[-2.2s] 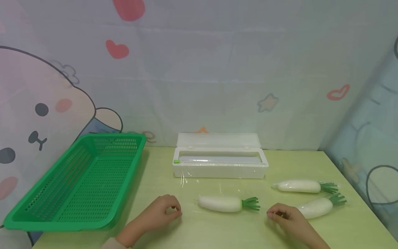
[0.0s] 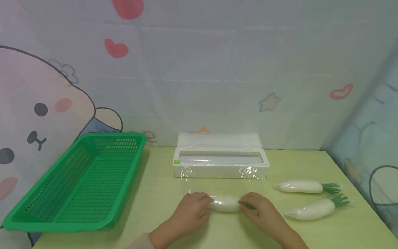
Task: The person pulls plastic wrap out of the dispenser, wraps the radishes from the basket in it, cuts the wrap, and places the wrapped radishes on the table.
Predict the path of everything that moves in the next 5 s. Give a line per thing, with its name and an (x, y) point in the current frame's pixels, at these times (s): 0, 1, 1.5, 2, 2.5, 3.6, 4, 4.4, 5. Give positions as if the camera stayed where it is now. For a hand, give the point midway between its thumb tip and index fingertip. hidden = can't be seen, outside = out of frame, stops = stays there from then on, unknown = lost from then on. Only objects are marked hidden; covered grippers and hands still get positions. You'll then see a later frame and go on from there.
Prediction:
white radish with green leaves: (226, 204) (225, 195) (224, 192) (224, 189) (223, 185) stops
sheet of clear plastic wrap: (223, 194) (223, 190) (222, 188) (221, 186) (220, 183) stops
left hand: (208, 201) (208, 192) (207, 188) (205, 186) (205, 185) (184, 158) stops
right hand: (236, 200) (230, 191) (229, 186) (230, 183) (230, 180) (206, 156) (186, 155) (176, 159) (182, 160)

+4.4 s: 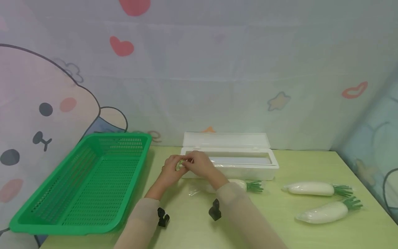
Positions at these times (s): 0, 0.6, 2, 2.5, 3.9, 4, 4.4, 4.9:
small green sliding cutter: (183, 163) (185, 163) (270, 164) (274, 164) hidden hidden hidden hidden
left hand: (188, 159) (188, 160) (188, 160) (188, 160) (190, 170) (189, 172) (188, 180) (187, 182)
right hand: (181, 159) (188, 160) (265, 161) (270, 162) (256, 165) stops

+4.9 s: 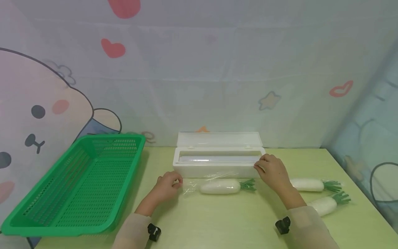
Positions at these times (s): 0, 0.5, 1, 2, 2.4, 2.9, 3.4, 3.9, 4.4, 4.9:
white radish with green leaves: (226, 186) (226, 186) (226, 186) (226, 190) (226, 188) (226, 188) (226, 187) (226, 189) (229, 193) (230, 203)
sheet of clear plastic wrap: (221, 183) (221, 186) (222, 189) (222, 190) (222, 188) (223, 188) (224, 187) (225, 189) (228, 193) (229, 203)
left hand: (181, 181) (181, 181) (181, 191) (183, 191) (184, 183) (195, 184) (190, 188) (192, 186) (193, 196) (189, 201)
right hand: (250, 164) (255, 171) (258, 189) (253, 190) (257, 184) (251, 181) (253, 186) (254, 188) (259, 188) (264, 200)

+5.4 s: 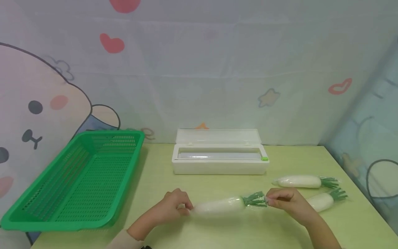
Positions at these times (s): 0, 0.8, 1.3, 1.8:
white radish with green leaves: (227, 205) (244, 212) (270, 224) (266, 226)
sheet of clear plastic wrap: (227, 205) (244, 212) (270, 224) (266, 226)
left hand: (191, 207) (206, 211) (230, 219) (226, 219)
right hand: (262, 197) (277, 200) (300, 212) (295, 216)

